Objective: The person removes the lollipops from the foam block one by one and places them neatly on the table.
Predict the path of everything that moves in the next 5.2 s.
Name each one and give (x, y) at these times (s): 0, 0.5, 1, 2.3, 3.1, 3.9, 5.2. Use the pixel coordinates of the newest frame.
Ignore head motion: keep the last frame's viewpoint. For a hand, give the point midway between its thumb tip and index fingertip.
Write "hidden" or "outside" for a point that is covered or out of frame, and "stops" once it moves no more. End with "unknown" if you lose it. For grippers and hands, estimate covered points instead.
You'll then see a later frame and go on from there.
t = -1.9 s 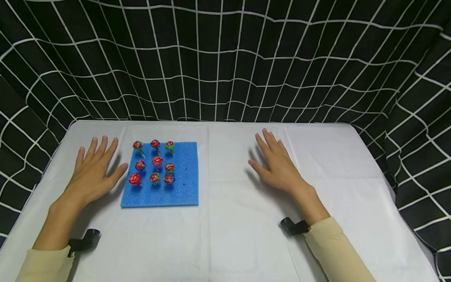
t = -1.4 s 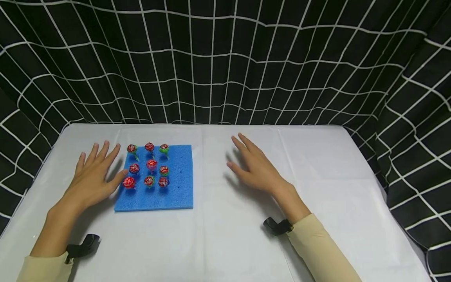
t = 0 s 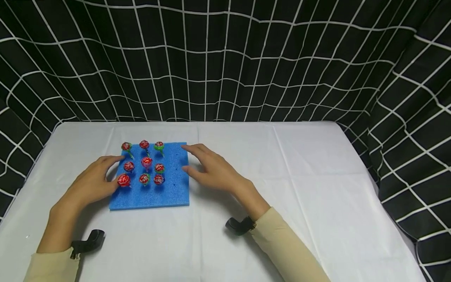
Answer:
green lollipop: (159, 168) (159, 168) (159, 168) (158, 165) (161, 158) (174, 157) (206, 156)
right hand: (197, 156) (187, 161) (176, 163) (173, 163) (177, 156) (187, 156) (217, 154)

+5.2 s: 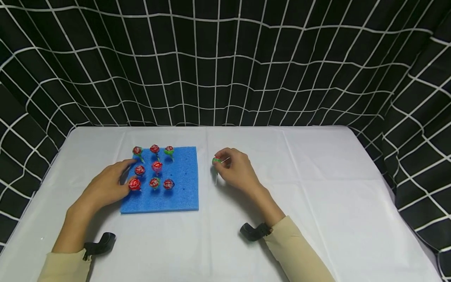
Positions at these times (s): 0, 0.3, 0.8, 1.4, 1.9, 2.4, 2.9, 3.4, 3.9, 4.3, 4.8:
right hand: (226, 159) (226, 159) (225, 159) (222, 158) (216, 158) (196, 165) (185, 177) (181, 179) stops

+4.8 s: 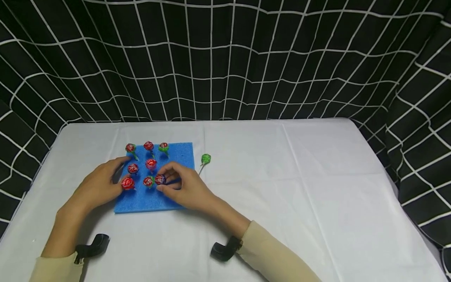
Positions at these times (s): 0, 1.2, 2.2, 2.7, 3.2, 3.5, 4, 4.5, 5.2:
purple lollipop: (160, 180) (178, 161) (207, 152) (213, 153) (215, 155) stops
right hand: (175, 179) (191, 160) (218, 151) (224, 152) (226, 154) (227, 154) (226, 155) (225, 153) (206, 148)

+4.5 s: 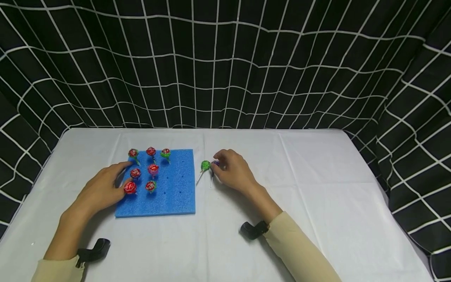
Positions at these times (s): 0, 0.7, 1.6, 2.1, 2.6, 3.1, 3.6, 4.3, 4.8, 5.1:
green lollipop: (166, 154) (166, 154) (166, 154) (166, 153) (167, 153) (166, 153) (162, 151) (181, 150) (194, 151) (208, 153)
right hand: (224, 159) (206, 154) (184, 153) (180, 154) (181, 153) (181, 153) (176, 150) (195, 151) (207, 151) (219, 152)

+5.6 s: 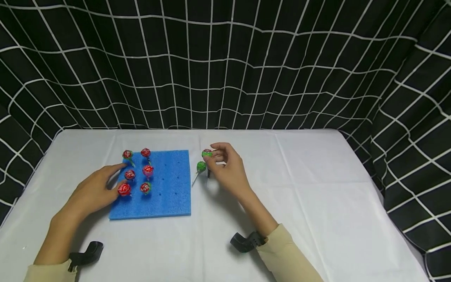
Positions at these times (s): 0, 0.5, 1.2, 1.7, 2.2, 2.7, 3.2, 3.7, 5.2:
green lollipop: (207, 154) (218, 157) (219, 162) (221, 159) (221, 163) (217, 165) stops
right hand: (219, 153) (227, 156) (228, 160) (230, 157) (230, 160) (229, 162) (228, 164) (230, 163) (194, 170)

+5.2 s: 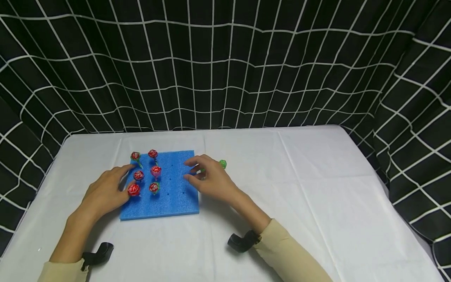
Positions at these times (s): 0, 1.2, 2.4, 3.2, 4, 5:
red and green lollipop: (154, 187) (154, 187) (153, 187) (160, 179) (182, 171) (200, 164)
right hand: (200, 169) (178, 183) (169, 185) (175, 178) (195, 171) (213, 163)

